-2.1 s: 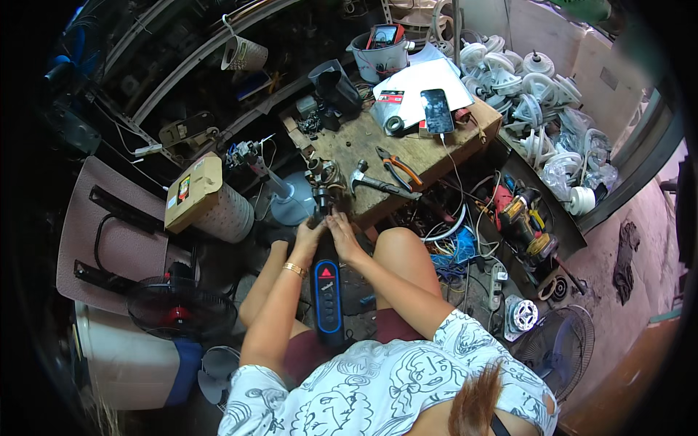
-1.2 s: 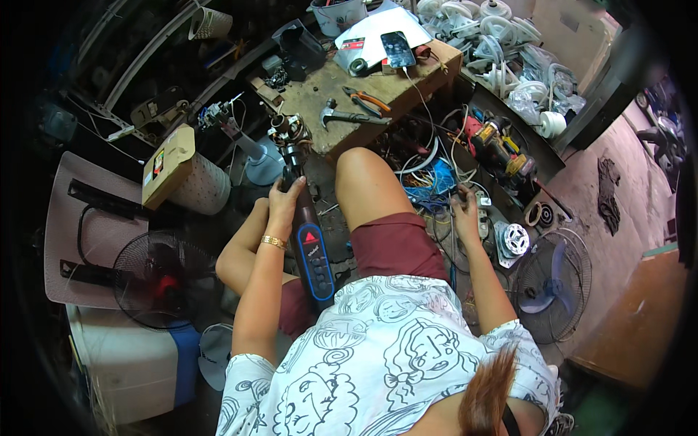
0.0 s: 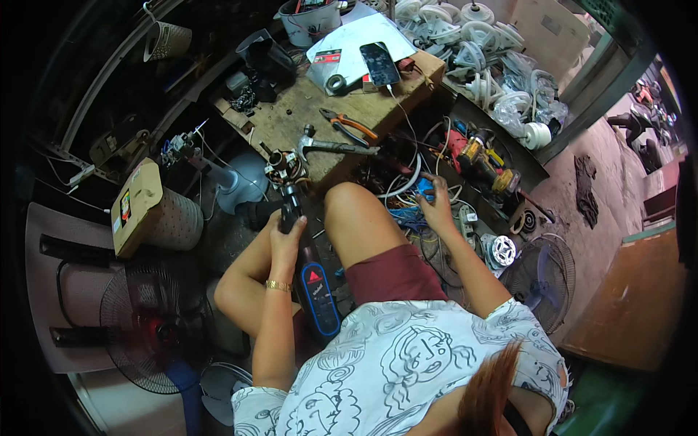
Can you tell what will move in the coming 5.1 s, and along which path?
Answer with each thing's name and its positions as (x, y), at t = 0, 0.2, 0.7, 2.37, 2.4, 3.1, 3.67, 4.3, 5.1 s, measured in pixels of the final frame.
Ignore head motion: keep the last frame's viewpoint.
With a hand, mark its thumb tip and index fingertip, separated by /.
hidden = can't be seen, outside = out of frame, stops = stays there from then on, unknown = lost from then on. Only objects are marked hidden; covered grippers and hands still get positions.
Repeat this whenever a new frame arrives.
black fan stand with motor and blue-edged control panel: (304, 249) (310, 247) (313, 242) (304, 221) stops
round vented motor cover: hidden hidden hidden (375, 177) (377, 177) (401, 192) (396, 187) (399, 178) (398, 182)
left hand: (304, 217)/(295, 213) (312, 218)/(299, 212) (320, 222)/(290, 213) (336, 161)/(383, 154) (337, 162)/(384, 156) (384, 169)/(412, 173) (376, 165)/(405, 168) (390, 157)/(406, 162) (389, 162)/(409, 169)
right hand: (417, 197)/(424, 176) (392, 148)/(394, 128) (251, 62)/(262, 54) (438, 141)/(439, 136) (439, 140)/(440, 136) (403, 192)/(407, 175) (410, 171)/(414, 168) (422, 193)/(422, 188) (408, 191)/(411, 186)

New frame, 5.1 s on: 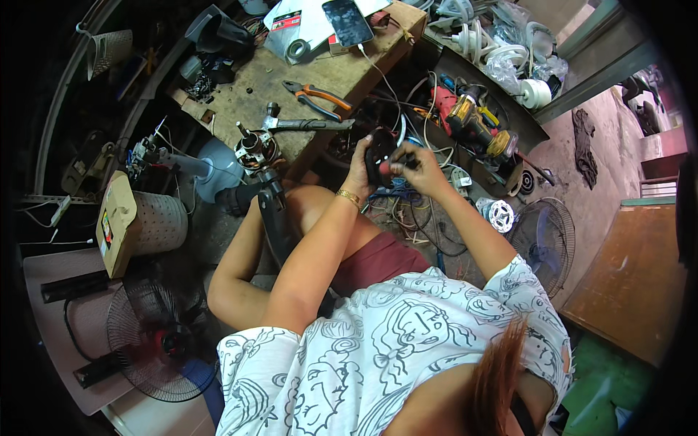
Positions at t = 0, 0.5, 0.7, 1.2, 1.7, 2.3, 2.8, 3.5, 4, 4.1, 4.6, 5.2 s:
round vented motor cover: (380, 156) (377, 155) (378, 155) (374, 151) (379, 155) (373, 149) (376, 150) (375, 159) (363, 160) (375, 153) (372, 142) (252, 138)
small brush with red and blue handle: (397, 165) (408, 169) (400, 169) (402, 169) (398, 149) (389, 164) (394, 157) (427, 134) (416, 137) (435, 110) hidden hidden
left hand: (367, 136)/(391, 139) (362, 134)/(381, 124) (366, 138)/(384, 124) (352, 132)/(375, 120) (357, 132)/(384, 126) (349, 128)/(373, 118) (357, 125)/(382, 117) (354, 136)/(377, 131) (334, 138)/(363, 133) (349, 126)/(380, 125) (346, 132)/(372, 133) (227, 179)/(217, 168)
right hand: (392, 167)/(394, 161) (405, 171)/(408, 168) (397, 169)/(400, 166) (400, 172)/(404, 166) (399, 148)/(403, 142) (389, 164)/(390, 158) (396, 157)/(398, 151) (422, 137)/(426, 129) (415, 148)/(411, 137) (437, 112)/(434, 101) (386, 145)/(388, 114) (275, 110)/(270, 110)

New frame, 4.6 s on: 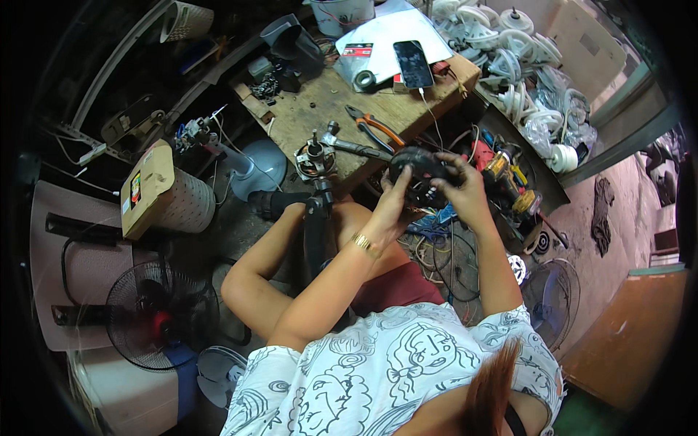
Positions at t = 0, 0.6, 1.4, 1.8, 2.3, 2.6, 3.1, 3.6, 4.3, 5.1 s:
round vented motor cover: (420, 178) (313, 149) (317, 157) stops
long screwdriver with blue handle: (452, 280) (452, 280) (452, 280) (452, 280) (452, 280) (452, 280) (452, 280) (451, 280) (451, 276) (458, 292)
small metal screw: hidden hidden hidden hidden hidden hidden hidden hidden (238, 170) (242, 184)
left hand: (400, 163)/(419, 170) (283, 178)/(274, 166) (303, 171)/(285, 157) (304, 172)/(286, 156) (304, 173)/(285, 157) (277, 123)/(270, 120) (287, 106)/(286, 102) (277, 97)/(277, 96) (236, 176)/(242, 170) (236, 185)/(244, 180)
right hand: (431, 183)/(438, 155) (339, 129)/(333, 128) (339, 148)/(341, 138) (363, 199)/(355, 188) (355, 196)/(353, 187) (428, 213)/(436, 198) (459, 260)/(461, 255) (456, 267)/(461, 266) (447, 262)/(457, 255) (456, 290)/(462, 284)

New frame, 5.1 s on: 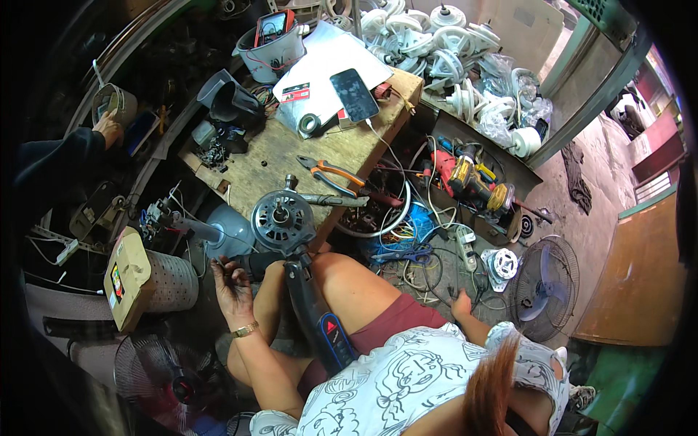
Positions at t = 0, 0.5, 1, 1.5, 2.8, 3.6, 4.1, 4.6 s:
long screwdriver with blue handle: (457, 300) (468, 234) (421, 236) (429, 234) (391, 146) (306, 135) (299, 137) (283, 141)
small metal screw: (216, 263) (237, 245) (315, 216) (320, 218) (299, 204) (280, 221) stops
left hand: (211, 265)/(216, 258) (220, 250)/(229, 244) (295, 221)/(304, 218) (304, 220)/(311, 216) (294, 234)/(277, 202) (296, 233)/(278, 201) (294, 231)/(271, 197) (267, 217)/(248, 204)
right hand: (455, 298)/(459, 291) (465, 245)/(459, 239) (451, 247)/(442, 233) (466, 241)/(452, 228) (411, 144)/(394, 136) (327, 132)/(313, 129) (306, 129)/(306, 125) (303, 128)/(298, 121)

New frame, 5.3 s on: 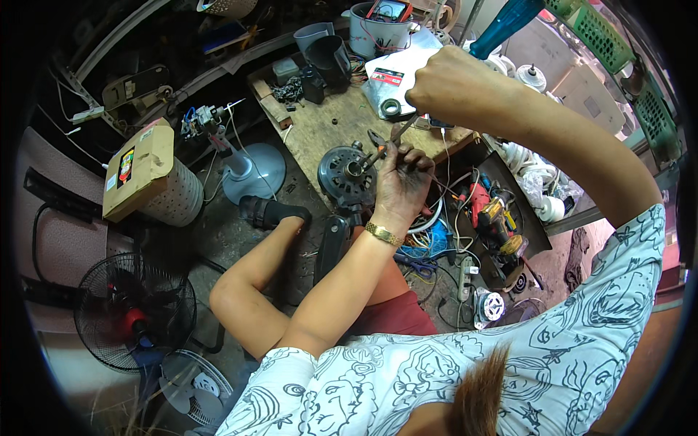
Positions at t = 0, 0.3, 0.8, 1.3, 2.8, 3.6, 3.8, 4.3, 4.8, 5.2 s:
long screwdriver with blue handle: (432, 100) (433, 99) (436, 103) (437, 102) (445, 113) (432, 99) (424, 102) (407, 102) (399, 99) (398, 96)
small metal screw: hidden hidden hidden hidden (324, 180) (336, 168) stops
left hand: (385, 141)/(398, 137) (381, 133)/(397, 146) (387, 138)/(396, 150) (347, 195)/(355, 185) (324, 183)/(312, 164) (329, 171)/(325, 154) (329, 172)/(329, 153) (327, 170)/(327, 150) (328, 172)/(323, 156) (328, 172)/(326, 159)
right hand: (432, 98)/(427, 92) (436, 98)/(433, 92) (435, 105)/(434, 99) (438, 114)/(434, 107) (453, 116)/(442, 109) (441, 101)/(431, 94) (438, 111)/(424, 100) (419, 107)/(412, 102) (408, 102)/(402, 96) (401, 100)/(402, 99)

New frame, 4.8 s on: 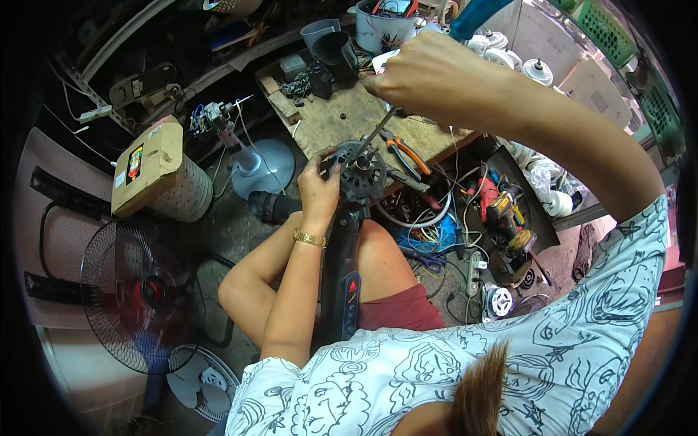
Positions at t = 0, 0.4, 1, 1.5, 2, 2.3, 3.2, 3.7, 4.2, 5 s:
long screwdriver with blue handle: (406, 93) (405, 90) (407, 92) (415, 96) (426, 103) (403, 98) (397, 75) (385, 76) (413, 78) (411, 67)
left hand: (337, 166)/(332, 150) (337, 165)/(334, 153) (336, 168)/(340, 160) (334, 170)/(334, 156) (334, 172)/(332, 158) (334, 170)/(334, 155) (369, 131)/(368, 124) (373, 126)/(370, 121) (366, 122)/(377, 130) (457, 16)/outside
right hand: (415, 95)/(409, 89) (407, 94)/(408, 92) (403, 96)/(406, 96) (411, 101)/(411, 97) (423, 110)/(421, 107) (391, 115)/(395, 116) (394, 76)/(401, 75) (390, 78)/(397, 75) (422, 12)/outside outside

